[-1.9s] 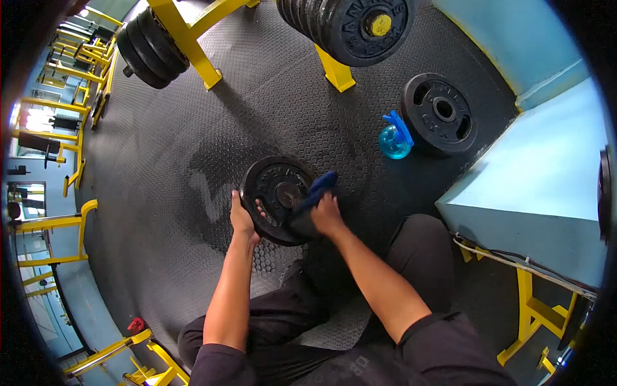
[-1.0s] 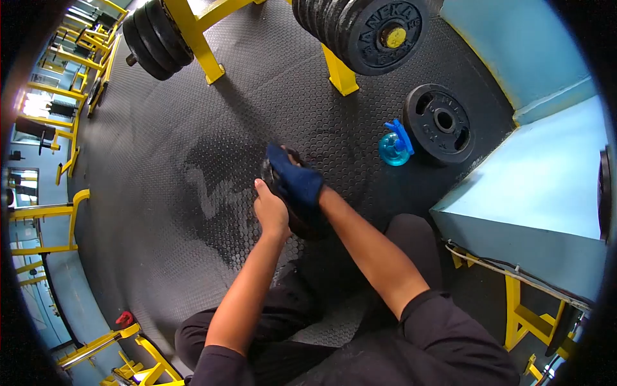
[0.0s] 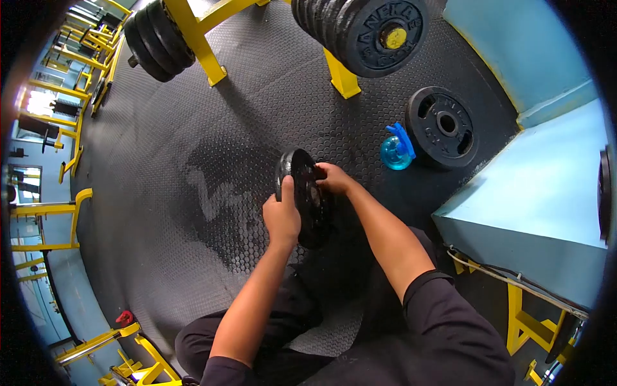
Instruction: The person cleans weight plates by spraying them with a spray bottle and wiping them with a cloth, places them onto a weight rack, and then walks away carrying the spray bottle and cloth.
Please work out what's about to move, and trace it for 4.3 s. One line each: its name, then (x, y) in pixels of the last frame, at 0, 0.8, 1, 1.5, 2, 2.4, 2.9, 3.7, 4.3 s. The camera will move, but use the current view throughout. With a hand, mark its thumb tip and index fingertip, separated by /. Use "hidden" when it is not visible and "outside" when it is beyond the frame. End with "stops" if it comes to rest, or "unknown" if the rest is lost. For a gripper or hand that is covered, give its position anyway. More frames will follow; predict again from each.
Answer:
black weight plate: (306, 197) (303, 306) (266, 375) hidden hidden hidden hidden hidden hidden
blue and gray cloth: (318, 225) (279, 226) (279, 226) hidden hidden hidden hidden hidden hidden
left hand: (288, 178)/(296, 199) (172, 291)/(186, 314) (104, 346)/(114, 366) unknown
right hand: (316, 184)/(311, 166) (287, 289)/(291, 274) (188, 378)/(198, 353) unknown

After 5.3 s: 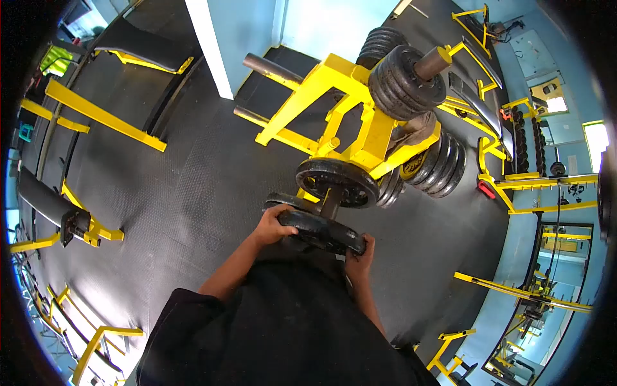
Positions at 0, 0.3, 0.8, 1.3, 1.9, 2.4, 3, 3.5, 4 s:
black weight plate: (322, 233) (322, 228) (328, 213) (334, 200) (336, 194) (342, 202) stops
left hand: (299, 234)/(296, 213) (301, 230)/(291, 207) (305, 213)/(281, 172) (309, 198)/(283, 159) (313, 192)/(300, 161) (280, 234)/(279, 233) (375, 252)/(368, 251) (428, 206)/(423, 207) (442, 167)/(439, 171)
right hand: (351, 249)/(361, 238) (352, 245)/(362, 232) (357, 229)/(378, 206) (361, 216)/(383, 191) (360, 210)/(383, 187) (364, 300)/(379, 300) (421, 288)/(419, 286) (423, 287)/(423, 288) (457, 219)/(456, 220)

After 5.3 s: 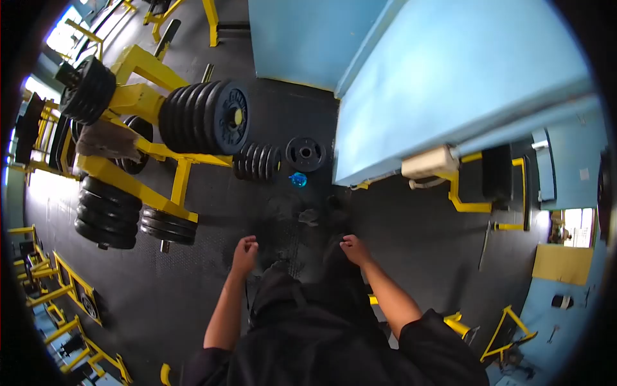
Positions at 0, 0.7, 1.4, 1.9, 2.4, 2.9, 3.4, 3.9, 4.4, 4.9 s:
dark gray slotted weight plate: (306, 152) (306, 152) (305, 155) (304, 155) (305, 153) (314, 211) (282, 263) (275, 255) (287, 246) (284, 247)
left hand: (256, 244)/(254, 239) (301, 212)/(299, 211) (318, 229)/(314, 228) (320, 201)/(317, 200) (324, 216)/(320, 214) (320, 252)/(316, 250) (300, 289)/(298, 288) (297, 281)/(295, 279) (304, 271)/(300, 270) (322, 264)/(317, 263)
right hand: (341, 242)/(345, 237) (320, 159)/(317, 155) (319, 162)/(316, 162) (319, 163)/(318, 163) (313, 156)/(311, 155) (324, 215)/(321, 208) (291, 265)/(284, 259) (284, 258)/(283, 258) (300, 250)/(300, 249) (306, 199)/(309, 187)

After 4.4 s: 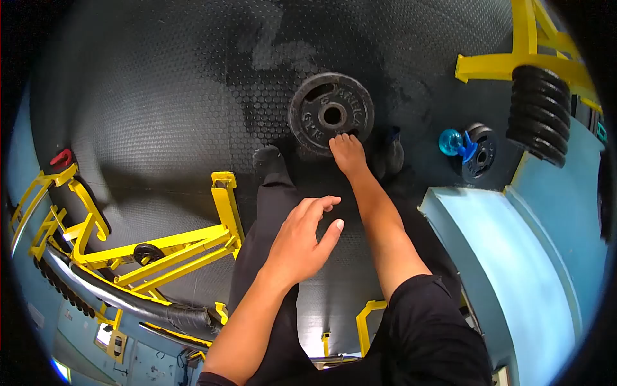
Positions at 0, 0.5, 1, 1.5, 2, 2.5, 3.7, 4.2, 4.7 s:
blue and gray cloth: (389, 154) (389, 154) (389, 154) (389, 154) (389, 154) (389, 154) (389, 154) (366, 145) (337, 135)
blue spray bottle: (456, 144) (456, 144) (428, 151) (357, 153) (370, 166) (378, 169) (424, 103) stops
left hand: (337, 224)/(331, 200) (352, 253)/(345, 233) (347, 250)/(345, 227) (375, 184)/(369, 149) (289, 122)/(289, 105) (283, 117)/(289, 92) (293, 114)/(293, 86) (279, 88)/(278, 67) (272, 68)/(273, 42)
right hand: (334, 149)/(335, 148) (437, 165)/(455, 170) (432, 161)/(437, 154) (346, 169)/(351, 132) (347, 165)/(344, 153) (360, 163)/(359, 154) (416, 133)/(430, 125) (369, 143)/(363, 133) (309, 141)/(300, 125)

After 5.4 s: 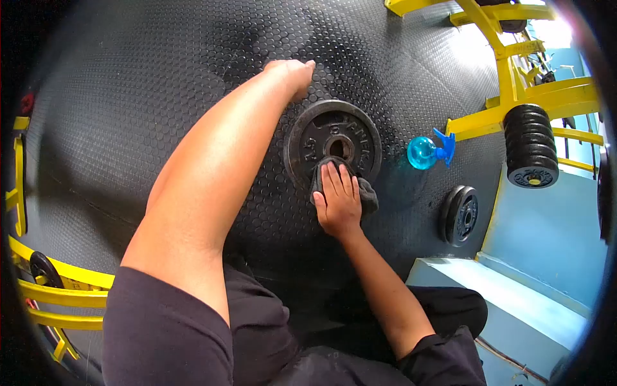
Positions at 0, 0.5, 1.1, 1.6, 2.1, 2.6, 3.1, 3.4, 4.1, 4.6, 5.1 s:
dark gray slotted weight plate: (335, 150) (335, 150) (335, 150) (335, 150) (335, 150) (335, 150) (335, 150) (335, 150) (349, 203) (366, 150) (346, 136)
blue and gray cloth: (344, 190) (359, 170) (347, 126) (326, 193) (318, 148) (334, 164) (267, 250) (294, 251) stops
left hand: (284, 94)/(310, 61) (260, 94)/(283, 65) (266, 94)/(293, 66) (294, 92)/(323, 65) (256, 82)/(277, 55) (324, 112)/(344, 95) (289, 144)/(334, 136) (315, 137)/(344, 150) (300, 232)/(351, 203) (340, 145)/(343, 116) (321, 112)/(316, 107)
right hand: (319, 193)/(329, 166) (342, 131)/(366, 118) (330, 117)/(335, 93) (299, 199)/(321, 172) (332, 107)/(343, 105) (318, 193)/(347, 196) (290, 249)/(289, 242) (353, 212)/(353, 198) (393, 245)/(382, 226) (405, 161)/(407, 142) (379, 131)/(385, 124)

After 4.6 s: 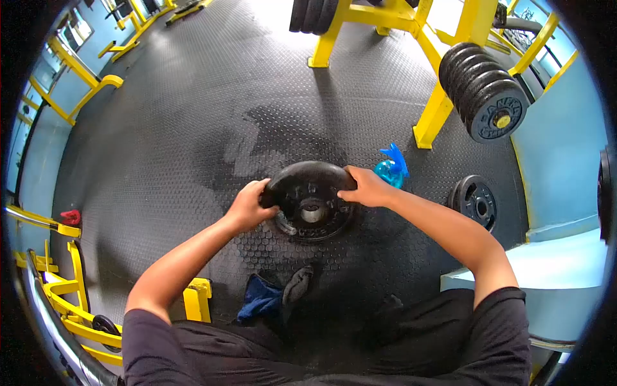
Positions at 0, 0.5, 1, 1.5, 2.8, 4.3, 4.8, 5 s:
blue and gray cloth: (276, 294) (276, 294) (280, 286) (354, 227) (311, 199) (346, 213) (367, 215) (367, 215)
left hand: (276, 209)/(273, 188) (278, 188)/(276, 186) (299, 294)/(281, 287) (350, 254)/(348, 232) (275, 189)/(276, 186) (275, 202)/(260, 186) (283, 209)/(264, 199) (282, 211)/(265, 201)
right hand: (339, 196)/(341, 179) (333, 180)/(339, 171) (318, 219)/(317, 207) (345, 274)/(339, 268) (331, 198)/(325, 176) (355, 238)/(342, 215) (341, 187)/(352, 174) (334, 185)/(344, 172)

